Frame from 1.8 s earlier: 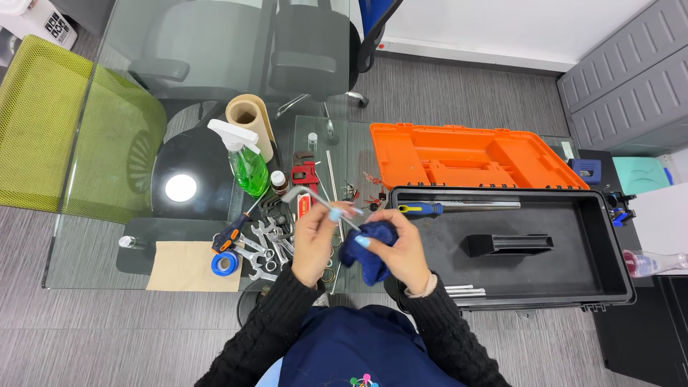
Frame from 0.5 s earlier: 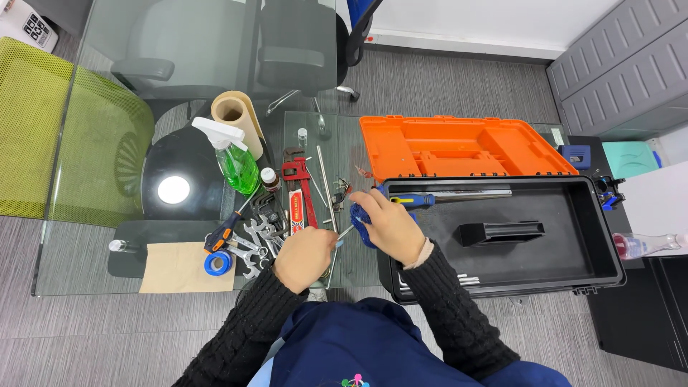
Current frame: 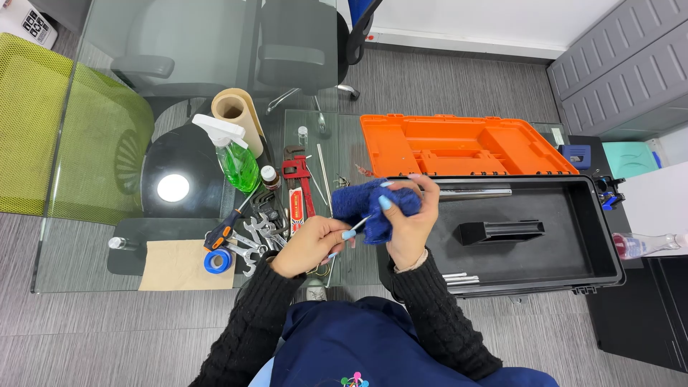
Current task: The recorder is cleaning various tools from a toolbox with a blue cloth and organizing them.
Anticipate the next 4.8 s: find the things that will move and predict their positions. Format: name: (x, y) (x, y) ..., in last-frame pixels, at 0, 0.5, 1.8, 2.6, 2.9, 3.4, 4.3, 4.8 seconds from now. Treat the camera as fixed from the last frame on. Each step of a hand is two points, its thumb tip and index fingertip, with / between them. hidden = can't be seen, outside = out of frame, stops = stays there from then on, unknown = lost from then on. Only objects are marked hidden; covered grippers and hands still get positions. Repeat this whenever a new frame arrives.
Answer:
blue cloth: (373, 209) (371, 223) (535, 259) (541, 256) (541, 255) (539, 253) (474, 271) (393, 257)
silver hex key: (360, 224) (367, 224) (516, 241) (488, 248) (488, 248) (482, 254) (462, 246) (462, 246)
left hand: (346, 235)/(351, 248) (356, 234)/(364, 242) (444, 251)/(445, 250) (419, 253)/(421, 259) (420, 251)/(421, 260) (416, 255)/(415, 261) (373, 242)/(386, 232) (331, 204)/(321, 211)
right hand: (380, 200)/(410, 177) (369, 218)/(400, 184) (512, 261)/(504, 245) (496, 262)/(485, 249) (495, 261)/(483, 246) (492, 266)/(477, 254) (451, 263)/(438, 249) (387, 243)/(381, 227)

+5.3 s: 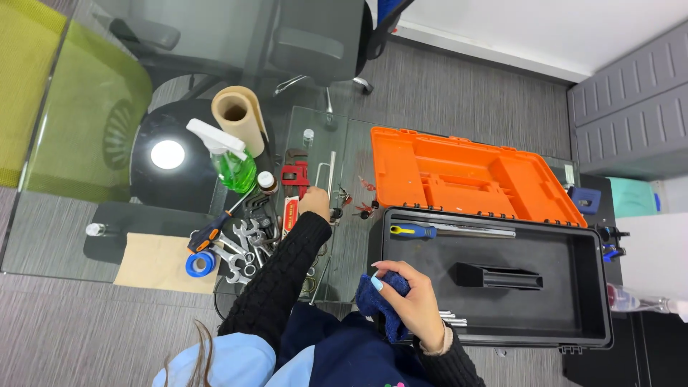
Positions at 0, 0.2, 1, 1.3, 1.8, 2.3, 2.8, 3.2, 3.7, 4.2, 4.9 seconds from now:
blue cloth: (380, 301) (383, 299) (388, 301) (378, 301) (370, 301) (368, 304) (384, 288) (429, 242) (448, 278) (473, 293) (539, 279)
thin silver hex key: (318, 175) (323, 175) (351, 183) (347, 189) (343, 183) (301, 172) (323, 177) (412, 258) (489, 260) (492, 265) (431, 206)
long silver socket wrench: (330, 181) (343, 189) (357, 200) (351, 203) (348, 209) (324, 188) stops
left hand: (318, 196)/(315, 196) (318, 195)/(314, 195) (336, 199)/(333, 195) (326, 205)/(323, 203) (325, 209)/(322, 202) (304, 197)/(297, 196) (310, 197)/(311, 201) (393, 253)/(394, 265) (449, 254)/(448, 245) (446, 257)/(442, 254) (362, 205)/(365, 228)
right hand: (378, 285)/(376, 268) (380, 284)/(378, 267) (382, 288)/(379, 272) (370, 289)/(365, 272) (361, 286)/(358, 270) (358, 291)/(355, 275) (377, 296)/(387, 250) (442, 242)/(456, 211) (441, 269)/(469, 238) (464, 284)/(479, 246) (544, 268)/(567, 254)

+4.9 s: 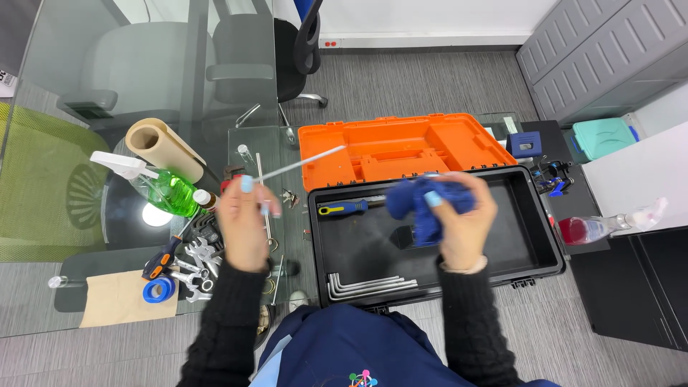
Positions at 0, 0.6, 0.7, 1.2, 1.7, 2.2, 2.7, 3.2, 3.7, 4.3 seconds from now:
blue cloth: (427, 206) (364, 222) (359, 224) (376, 226) (388, 222) (393, 237) (435, 271) (502, 269) (498, 254) (485, 242)
thin silver hex key: (300, 163) (372, 200) (359, 197) (358, 200) (353, 209) (343, 178) (391, 230) (408, 251) (385, 258) (382, 259)
left hand: (246, 180)/(258, 201) (344, 226)/(353, 241) (346, 227)/(356, 240) (320, 208)/(328, 186) (317, 215)/(320, 211) (329, 212)/(337, 212) (385, 226)/(393, 204) (376, 256)/(377, 251) (349, 259)/(353, 262) (345, 262)/(350, 265)
right hand: (429, 196)/(443, 177) (363, 222)/(395, 174) (355, 224)/(387, 177) (365, 229)/(350, 193) (387, 209)/(415, 174) (394, 217)/(397, 201) (425, 253)/(423, 246) (443, 253)/(442, 249) (429, 252)/(429, 249) (425, 255)/(417, 247)

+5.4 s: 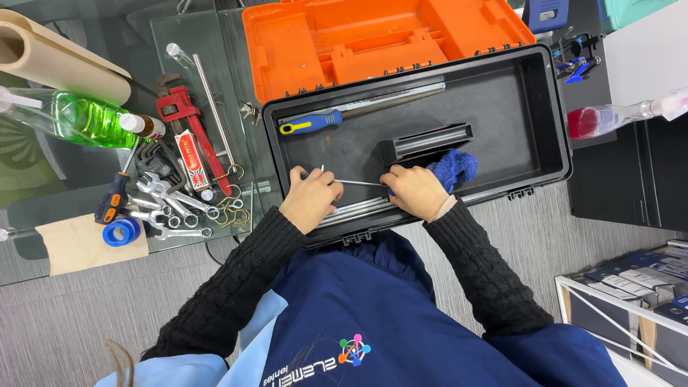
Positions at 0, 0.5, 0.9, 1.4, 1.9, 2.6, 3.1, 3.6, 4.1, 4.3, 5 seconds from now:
blue cloth: (454, 170) (450, 170) (453, 175) (452, 172) (449, 170) (452, 170) (436, 171) (445, 170) (446, 169) (445, 170) (451, 170)
thin silver hex key: (356, 183) (353, 178) (357, 181) (356, 195) (353, 198) (349, 197) (344, 198) (350, 200) stops
left hand: (331, 209)/(334, 198) (329, 214)/(334, 200) (327, 209)/(326, 198) (330, 210)/(333, 198) (315, 214)/(314, 218) (310, 204)/(315, 188) (311, 204)/(317, 186) (316, 209)/(319, 198) (316, 202)/(318, 205) stops
right hand: (392, 197)/(388, 183) (388, 195)/(388, 182) (396, 186)/(399, 183) (394, 204)/(389, 194) (388, 202)/(391, 197) (384, 204)/(372, 187) (368, 196)/(368, 193) (384, 197)/(379, 194) (389, 200)/(382, 196) (387, 201)/(380, 197) (400, 195)/(393, 191)

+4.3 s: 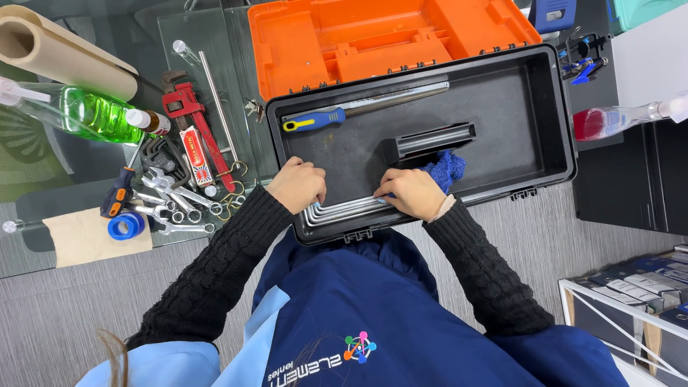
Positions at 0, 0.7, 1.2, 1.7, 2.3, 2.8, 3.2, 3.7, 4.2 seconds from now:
blue cloth: (445, 170) (451, 170) (429, 179) (263, 193) (312, 208) (313, 194) (305, 193) (294, 193) (276, 186)
thin silver hex key: (348, 202) (352, 201) (325, 217) stops
bunch of silver keys: (253, 109) (253, 109) (253, 109) (253, 109) (253, 109) (272, 108) (286, 110) (198, 55) (195, 63)
left hand: (314, 200)/(316, 202) (311, 200)/(316, 199) (310, 200)/(310, 186) (232, 200)/(230, 191) (288, 125)/(274, 94) (287, 124)/(287, 104) (280, 115)/(275, 104) (190, 58)/(178, 50) (243, 111)/(237, 89)
right hand: (386, 200)/(379, 196) (399, 195)/(392, 191) (370, 194)/(364, 183) (251, 191)/(242, 151) (306, 199)/(314, 163) (307, 188)/(317, 154) (297, 183)/(307, 152) (288, 183)/(292, 156) (274, 174)/(274, 148)

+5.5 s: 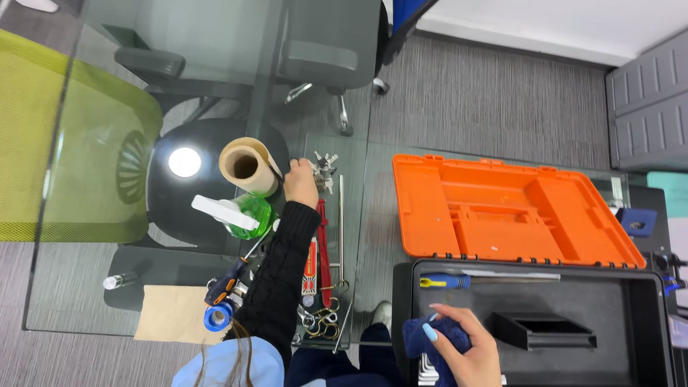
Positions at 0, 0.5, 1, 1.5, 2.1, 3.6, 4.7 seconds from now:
blue cloth: (432, 340) (386, 361) outside outside outside outside outside
bunch of black-headed keys: (310, 168) (296, 178) stops
blue tape roll: (218, 316) (218, 316) (203, 331) stops
black hex key: hidden hidden hidden (281, 291) (303, 293) (337, 349) (342, 328)
left hand: (305, 174)/(305, 169) (292, 266)/(291, 253) (214, 343)/(198, 330) (292, 312)/(279, 295) (278, 304)/(277, 296) (319, 342)/(321, 331) (355, 357)/(368, 337)
right hand: (431, 333)/(434, 309) (384, 373)/(387, 316) outside/(330, 355) outside/(352, 374) outside/(372, 358) (347, 383)/(337, 328) outside/(372, 329)

